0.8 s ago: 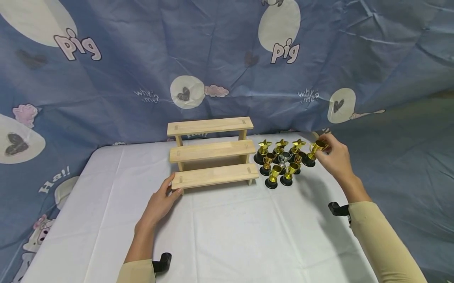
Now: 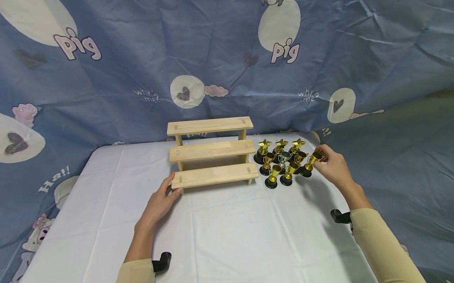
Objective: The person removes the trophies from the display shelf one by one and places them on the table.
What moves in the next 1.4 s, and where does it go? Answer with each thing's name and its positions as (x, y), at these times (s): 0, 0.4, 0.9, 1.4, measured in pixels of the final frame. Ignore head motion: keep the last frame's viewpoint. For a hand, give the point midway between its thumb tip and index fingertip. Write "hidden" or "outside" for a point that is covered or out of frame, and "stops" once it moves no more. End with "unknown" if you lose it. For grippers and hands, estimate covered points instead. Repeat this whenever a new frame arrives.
small gold cup trophy with black base: (311, 164) (306, 172) (304, 173) (303, 174)
right hand: (311, 157) (305, 165) (303, 166) (303, 160)

